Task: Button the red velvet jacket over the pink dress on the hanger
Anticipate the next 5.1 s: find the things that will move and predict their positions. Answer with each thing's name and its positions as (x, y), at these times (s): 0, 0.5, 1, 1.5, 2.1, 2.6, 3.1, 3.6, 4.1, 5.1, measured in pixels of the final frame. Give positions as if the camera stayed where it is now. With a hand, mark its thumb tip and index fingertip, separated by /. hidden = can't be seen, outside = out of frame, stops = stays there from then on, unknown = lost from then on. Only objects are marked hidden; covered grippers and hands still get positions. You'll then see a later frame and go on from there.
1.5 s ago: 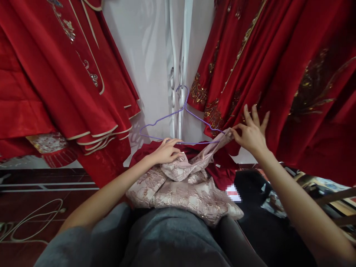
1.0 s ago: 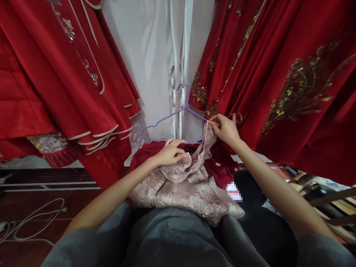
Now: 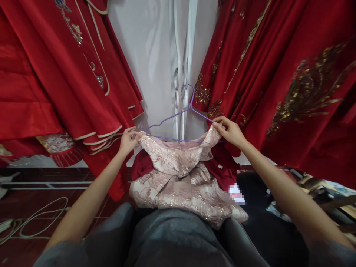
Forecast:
pink brocade dress: (184, 182) (185, 181) (184, 181) (185, 183) (185, 180) (186, 181) (185, 182) (186, 180) (185, 186) (182, 198)
red velvet jacket: (221, 169) (221, 169) (221, 169) (221, 169) (221, 169) (146, 161) (146, 130) (154, 143) (182, 134) (189, 136)
left hand: (141, 134)/(140, 135) (145, 128)/(145, 129) (143, 128)/(143, 128) (154, 120)/(156, 124) (146, 142)/(144, 143) (152, 149)/(146, 149) (145, 106)/(144, 104) (162, 135)/(157, 135) (158, 132)/(154, 131) (138, 132)/(137, 133)
right hand: (214, 125)/(213, 123) (215, 124)/(214, 123) (215, 125)/(213, 123) (213, 125)/(212, 124) (214, 124)/(212, 125) (213, 125)/(213, 125) (214, 124)/(214, 125) (205, 114)/(203, 132) unknown

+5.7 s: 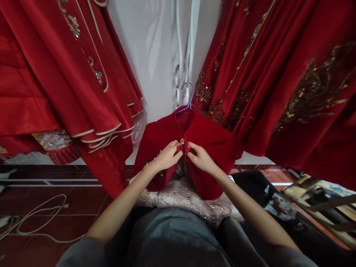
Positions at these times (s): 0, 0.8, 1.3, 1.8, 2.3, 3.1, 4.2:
left hand: (184, 150)/(186, 152) (179, 146)/(180, 142) (183, 143)/(181, 144) (183, 145)/(182, 147) (184, 147)/(181, 149) (185, 146)/(184, 148) (186, 144)/(184, 145)
right hand: (187, 153)/(184, 152) (187, 142)/(187, 139) (188, 140)/(185, 137) (188, 143)/(186, 137) (187, 146)/(185, 139) (188, 143)/(187, 136) (187, 143)/(186, 136)

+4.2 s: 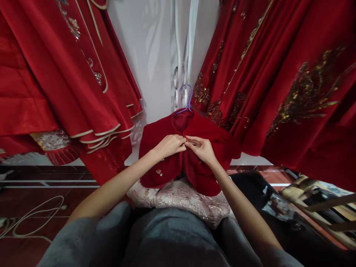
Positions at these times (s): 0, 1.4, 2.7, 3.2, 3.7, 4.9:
left hand: (184, 146)/(183, 146) (183, 144)/(181, 145) (162, 152)/(161, 153) (165, 155)/(164, 151) (165, 155)/(164, 153) (158, 171)/(160, 174)
right hand: (185, 144)/(185, 137) (186, 144)/(184, 137) (168, 159)/(172, 156) (167, 153)/(165, 151) (167, 152)/(165, 152) (178, 180)/(180, 175)

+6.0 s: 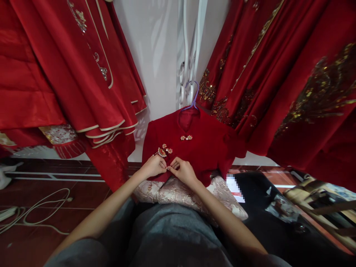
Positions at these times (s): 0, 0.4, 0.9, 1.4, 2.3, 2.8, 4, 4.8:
left hand: (165, 170)/(166, 170) (164, 168)/(166, 167) (166, 172)/(168, 171) (166, 168)/(166, 168) (168, 168)/(168, 169) (168, 154)/(169, 147) (189, 139)/(190, 138) (172, 133)/(176, 121)
right hand: (170, 168)/(171, 167) (173, 167)/(174, 166) (176, 169)/(176, 168) (173, 172)/(172, 168) (173, 169)/(171, 165) (181, 175)/(177, 172) (188, 164)/(187, 162) (187, 132)/(191, 128)

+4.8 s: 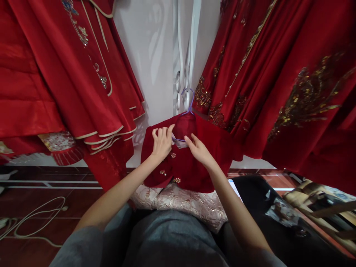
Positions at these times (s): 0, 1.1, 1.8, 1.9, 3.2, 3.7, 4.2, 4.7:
pink brocade dress: (180, 200) (184, 182) (185, 189) (185, 191) (185, 188) (185, 186) (183, 183) (184, 181)
red velvet jacket: (186, 151) (225, 171) stops
left hand: (169, 138)/(174, 126) (161, 128)/(161, 128) (158, 145)/(156, 148) (172, 147)/(171, 149) (192, 164)/(190, 165) (162, 136)/(162, 137) (140, 136)/(140, 137) (165, 122)/(164, 123)
right hand: (184, 137)/(188, 133) (222, 134)/(221, 134) (224, 156)/(222, 158) (220, 152)/(218, 154) (219, 124)/(217, 124) (215, 126)/(214, 127) stops

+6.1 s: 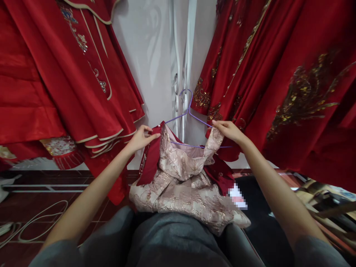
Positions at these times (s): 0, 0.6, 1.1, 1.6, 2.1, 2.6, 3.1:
red velvet jacket: (151, 156) (154, 156) (163, 144) (173, 146) (182, 144) (189, 141) (188, 146)
left hand: (159, 135)/(152, 131) (165, 125)/(161, 131) (160, 107)/(164, 113) (169, 126)/(166, 121) (172, 127)/(164, 125) (172, 127)/(163, 125) (173, 130)/(165, 126)
right hand: (212, 122)/(213, 131) (205, 117)/(200, 132) (207, 116)/(200, 133) (203, 117)/(197, 135) (211, 127)/(212, 120) (246, 132)/(240, 127) (207, 144)/(208, 138)

